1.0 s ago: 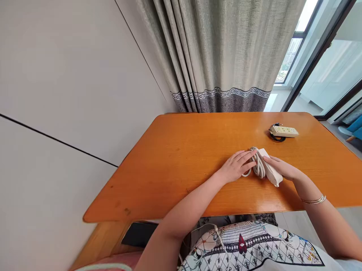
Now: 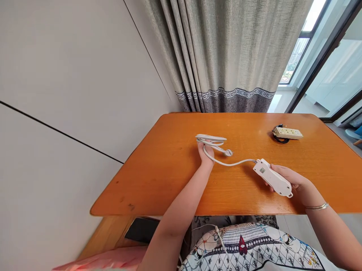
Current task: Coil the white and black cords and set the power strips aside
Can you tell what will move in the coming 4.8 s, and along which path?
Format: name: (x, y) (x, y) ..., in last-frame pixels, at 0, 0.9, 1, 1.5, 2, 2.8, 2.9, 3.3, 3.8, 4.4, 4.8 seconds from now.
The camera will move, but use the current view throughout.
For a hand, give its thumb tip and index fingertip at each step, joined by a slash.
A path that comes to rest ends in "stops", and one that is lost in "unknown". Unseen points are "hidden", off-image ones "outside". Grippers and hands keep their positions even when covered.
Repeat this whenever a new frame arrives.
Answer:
white power strip with white cord: (272, 178) (308, 167) (308, 167) (329, 169) (351, 178) (344, 158) (344, 157) (354, 158) stops
cream power strip with black cord: (288, 133) (288, 133) (288, 133) (288, 133) (288, 133) (288, 133) (288, 133) (288, 133) (276, 130) (277, 98) (312, 112)
left hand: (207, 135)/(208, 137) (189, 133)/(182, 129) (183, 133)/(170, 125) unknown
right hand: (267, 163)/(264, 176) (297, 170)/(298, 159) (298, 170)/(299, 159) (321, 170)/(324, 162) (330, 166)/(333, 158) unknown

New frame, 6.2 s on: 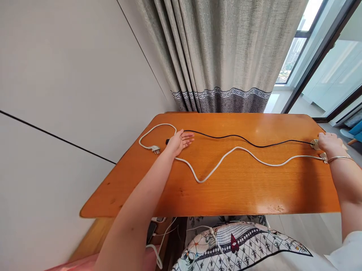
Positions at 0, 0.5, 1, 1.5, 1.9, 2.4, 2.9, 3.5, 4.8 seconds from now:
white power strip with white cord: (325, 157) (325, 157) (341, 166) (310, 178) (282, 188) (272, 180) (248, 181) (203, 173) (200, 173)
cream power strip with black cord: (318, 143) (331, 147) (331, 148) (323, 154) (290, 158) (264, 161) (244, 162) (223, 154) (239, 160)
left hand: (183, 130)/(192, 135) (228, 170)/(230, 141) (218, 151)/(219, 133) (226, 138)/(225, 132) (221, 149)/(248, 124) (238, 157)/(239, 159) (223, 152)/(223, 152) (195, 115)/(197, 108) (227, 156)/(234, 156)
right hand: (314, 137)/(313, 139) (238, 156)/(235, 127) (233, 143)/(234, 144) (242, 80)/(247, 92) (211, 5)/(219, 52) (276, 24)/(279, 34) (283, 81)/(285, 83) (255, 128)/(251, 129) (297, 117)/(293, 117)

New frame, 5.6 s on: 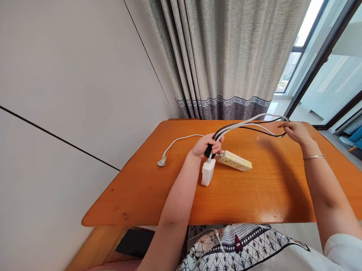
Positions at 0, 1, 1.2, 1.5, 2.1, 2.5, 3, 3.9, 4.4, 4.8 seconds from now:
white power strip with white cord: (208, 172) (210, 157) (212, 159) (224, 171) (230, 174) (230, 175) (227, 173) (224, 172) (220, 170) (215, 170)
cream power strip with black cord: (235, 161) (213, 145) (215, 145) hidden hidden hidden hidden hidden hidden hidden
left hand: (217, 145)/(221, 142) (184, 115)/(195, 122) (195, 114)/(202, 125) (217, 133)/(234, 146) (234, 179)/(243, 145) (247, 162)/(242, 158) (238, 147)/(236, 153) (230, 135)/(233, 148) (228, 130)/(223, 132) (230, 135)/(228, 136)
right hand: (285, 127)/(280, 130) (237, 157)/(238, 159) (230, 170)/(234, 172) (238, 179)/(237, 182) (248, 136)/(240, 142) (240, 136)/(236, 141) (249, 126)/(242, 140) (231, 143)/(233, 145) (237, 141)/(232, 146) (234, 144)/(224, 142)

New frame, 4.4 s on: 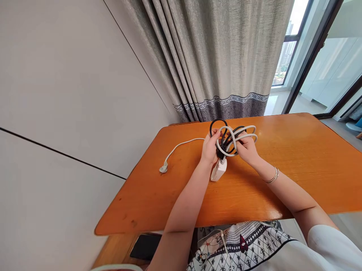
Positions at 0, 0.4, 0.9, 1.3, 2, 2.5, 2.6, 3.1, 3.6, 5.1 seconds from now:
white power strip with white cord: (218, 170) (214, 171) (216, 171) (218, 172) (220, 182) (221, 176) (222, 176) (229, 172) (227, 175) (231, 191)
left hand: (223, 129)/(219, 132) (226, 134)/(224, 135) (232, 140)/(230, 145) (226, 141)/(225, 128) (233, 157)/(239, 149) (225, 145)/(224, 137) (227, 145)/(225, 136) (230, 144)/(229, 135) (241, 148)/(230, 139) (247, 176)/(255, 181)
right hand: (233, 139)/(229, 145) (230, 143)/(220, 142) (227, 141)/(222, 132) (231, 141)/(227, 144) (224, 164)/(223, 166) (226, 150)/(225, 146) (227, 148)/(228, 145) (233, 141)/(238, 135) (234, 147)/(232, 142) (244, 142)/(244, 151)

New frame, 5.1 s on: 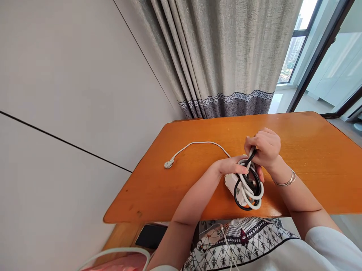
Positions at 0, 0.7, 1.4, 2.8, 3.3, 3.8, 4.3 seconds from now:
white power strip with white cord: (234, 187) (242, 185) (241, 185) (234, 181) (252, 183) (249, 179) (258, 182)
cream power strip with black cord: hidden (242, 152) (241, 149) (271, 159) (268, 163) (265, 166) (270, 184)
left hand: (250, 174)/(258, 179) (241, 140)/(247, 140) (217, 147)/(223, 140) (257, 168)/(245, 129) (273, 174)/(262, 142) (257, 168)/(261, 153) (264, 182)/(269, 167)
right hand: (248, 139)/(247, 149) (258, 126)/(253, 125) (244, 131)/(248, 131) (251, 126)/(251, 114) (272, 114)/(278, 104) (268, 114)/(278, 111) (287, 108)/(297, 108)

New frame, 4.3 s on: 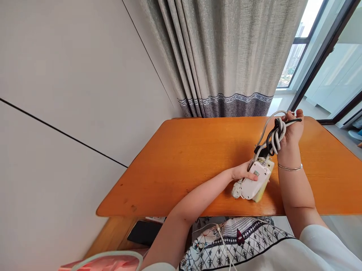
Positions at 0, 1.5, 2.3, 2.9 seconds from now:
white power strip with white cord: (253, 181) (151, 154) stops
cream power strip with black cord: (264, 183) (157, 160) stops
left hand: (259, 180)/(265, 167) (157, 144)/(151, 147) (227, 148)/(227, 143) (227, 149)/(226, 143)
right hand: (284, 111)/(294, 111) (239, 141)/(237, 140) stops

